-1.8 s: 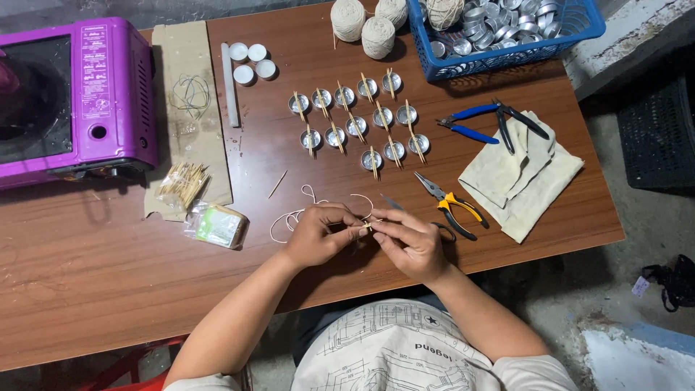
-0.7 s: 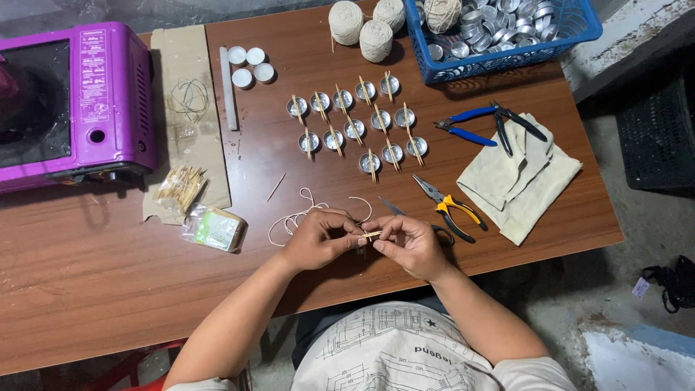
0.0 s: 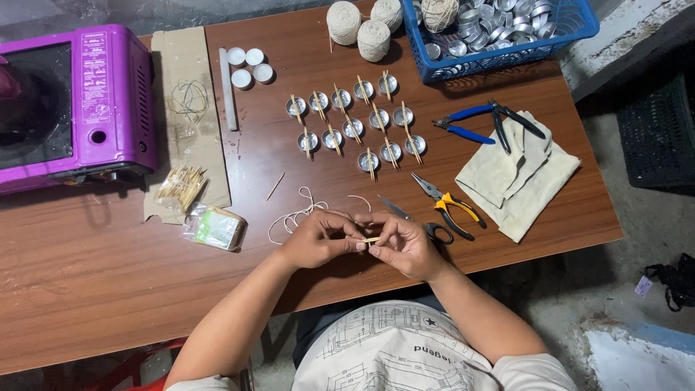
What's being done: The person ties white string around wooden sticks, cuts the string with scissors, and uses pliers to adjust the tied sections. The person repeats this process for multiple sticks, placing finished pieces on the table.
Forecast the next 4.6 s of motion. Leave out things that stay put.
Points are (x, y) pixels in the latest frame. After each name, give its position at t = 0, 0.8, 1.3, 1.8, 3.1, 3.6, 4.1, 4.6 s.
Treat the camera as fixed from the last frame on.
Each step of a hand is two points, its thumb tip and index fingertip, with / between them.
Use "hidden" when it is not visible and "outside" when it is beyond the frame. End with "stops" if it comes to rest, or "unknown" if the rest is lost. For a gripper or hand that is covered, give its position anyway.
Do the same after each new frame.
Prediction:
right hand: (363, 253)/(374, 248) (365, 257)/(380, 255) (369, 248)/(377, 246) (373, 242)/(379, 239) (372, 233)/(370, 233) (372, 237)/(371, 240) stops

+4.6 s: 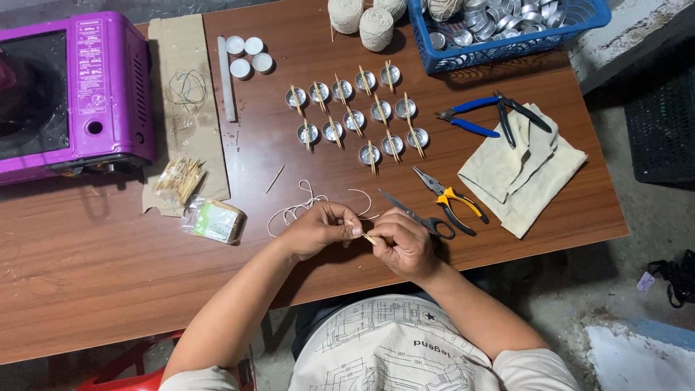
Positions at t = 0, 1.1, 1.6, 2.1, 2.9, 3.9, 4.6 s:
pair of wooden sticks: (366, 236) (374, 225) (369, 218) (366, 219) (371, 210) (364, 222) (367, 208)
length of white string: (301, 207) (302, 211) (299, 212) (289, 214) (297, 215) (285, 216) (296, 214)
left hand: (364, 235)/(362, 232) (379, 237)/(376, 228) (369, 225)/(353, 220) (356, 209)/(350, 197) (375, 230)/(376, 222) (349, 209)/(354, 210) (361, 223)/(370, 225)
right hand: (371, 233)/(369, 236) (382, 214)/(380, 216) (377, 217)/(376, 219) (372, 226)/(373, 230) (380, 203)/(377, 204) (367, 220)/(367, 224) (370, 200)/(370, 200)

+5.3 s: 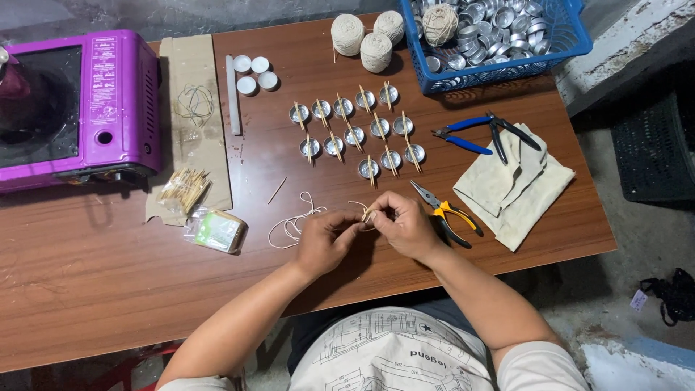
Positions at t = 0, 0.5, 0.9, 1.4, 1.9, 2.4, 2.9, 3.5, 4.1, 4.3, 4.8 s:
black-handled scissors: (417, 233) (417, 233) (417, 233) (418, 230) (431, 239) (462, 235) (397, 266) (385, 258) (385, 253) (385, 253) (389, 248)
coil of thin dark wire: hidden (392, 235) (398, 232) (399, 230) (404, 232) (407, 229) (405, 229) (403, 230) (407, 232) (405, 232) (399, 230)
right hand: (368, 215)/(369, 216) (370, 215)/(365, 204) (442, 217)/(438, 204) (427, 251)/(422, 226) (448, 257)/(439, 242) (470, 250)/(451, 224) (388, 304)/(375, 267) (378, 284)/(370, 260) (378, 273)/(370, 256) stops

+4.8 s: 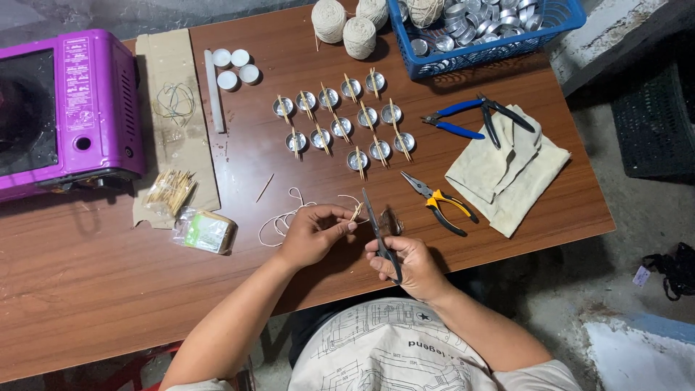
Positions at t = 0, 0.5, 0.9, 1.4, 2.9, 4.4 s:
pair of wooden sticks: (355, 214) (348, 212) (348, 212) (347, 210) (346, 227) (349, 227)
black-handled scissors: (380, 240) (413, 218) (409, 219) (403, 219) stops
yellow and black needle-nose pliers: (435, 199) (435, 199) (435, 199) (435, 199) (385, 248) (386, 248)
left hand: (355, 228)/(357, 218) (354, 223)/(354, 214) (351, 222)/(351, 213) (352, 222)/(351, 213) (323, 219)/(334, 217) (334, 219)/(338, 210)
right hand: (368, 261)/(368, 247) (420, 238)/(418, 228) (421, 243)/(417, 228) (419, 231)/(414, 220) (389, 261)/(380, 249) (383, 258)/(379, 237)

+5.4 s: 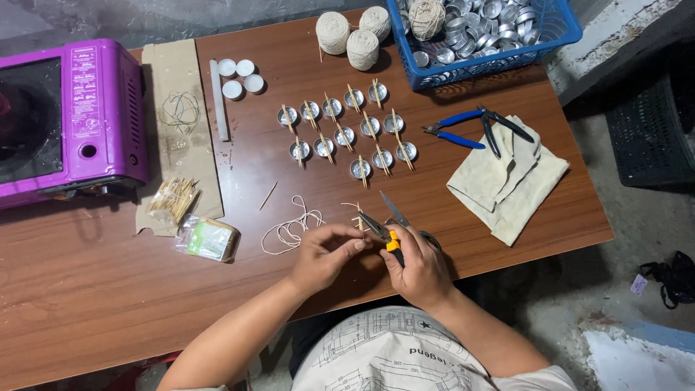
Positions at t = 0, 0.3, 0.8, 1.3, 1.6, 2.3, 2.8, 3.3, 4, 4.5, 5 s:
pair of wooden sticks: (361, 225) (354, 230) (352, 227) (345, 225) (350, 228) (351, 230) (350, 229) (350, 230) (346, 234) (345, 238) (343, 232)
length of white string: (293, 228) (293, 229) (290, 227) (278, 230) (283, 224) (291, 228) (290, 227) (290, 227) (277, 224) (296, 206) (297, 204)
yellow and black needle-nose pliers: (392, 242) (386, 249) (381, 252) (378, 255) (378, 252) (379, 250) (378, 252) (378, 251) (373, 258) (378, 263) (428, 213)
left hand: (370, 243)/(367, 231) (369, 244)/(364, 238) (355, 231)/(354, 225) (339, 221)/(330, 196) (346, 230)/(345, 219) (366, 244)/(356, 230) (372, 249)/(362, 238) (360, 244)/(353, 240) (329, 219)/(336, 223) (334, 232)/(334, 235) (329, 229)/(326, 230)
right hand: (381, 251)/(386, 226) (374, 257)/(377, 232) (378, 258)/(368, 242) (375, 262)/(368, 246) (375, 260)/(373, 246) (371, 255)/(371, 235) (372, 258)/(370, 238) (370, 259)/(370, 237) (373, 265)/(359, 252) (384, 268)/(368, 274) (425, 223)/(424, 199)

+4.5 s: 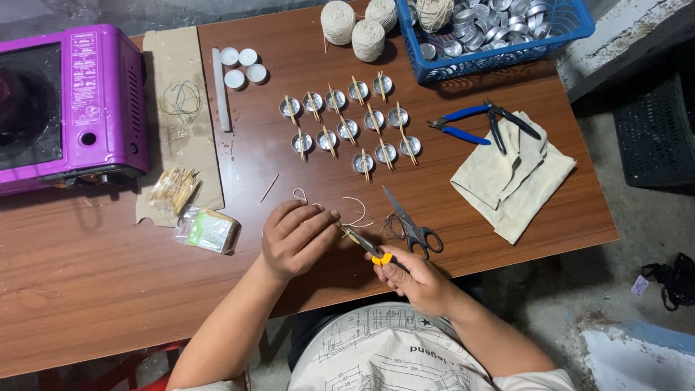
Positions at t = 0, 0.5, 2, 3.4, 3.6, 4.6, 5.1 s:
pair of wooden sticks: (349, 232) (347, 227) (364, 231) (369, 230) (365, 225) (355, 206) (338, 196)
length of white string: (301, 199) (301, 197) (291, 218) (291, 218) (291, 216) (288, 221) (282, 221)
yellow and black needle-nose pliers: (382, 258) (434, 209) (442, 203) stops
left hand: (339, 226)/(339, 229) (333, 223)/(331, 224) (353, 238)/(356, 235) (349, 239)/(352, 239) (351, 228)/(352, 231) (355, 216)/(357, 213) (339, 206)/(340, 207)
right hand: (388, 264)/(372, 269) (431, 219)/(430, 195) (375, 233)/(372, 229) (377, 237)/(379, 224) (378, 227)/(376, 225) (396, 216)/(393, 210) (427, 200)/(424, 200)

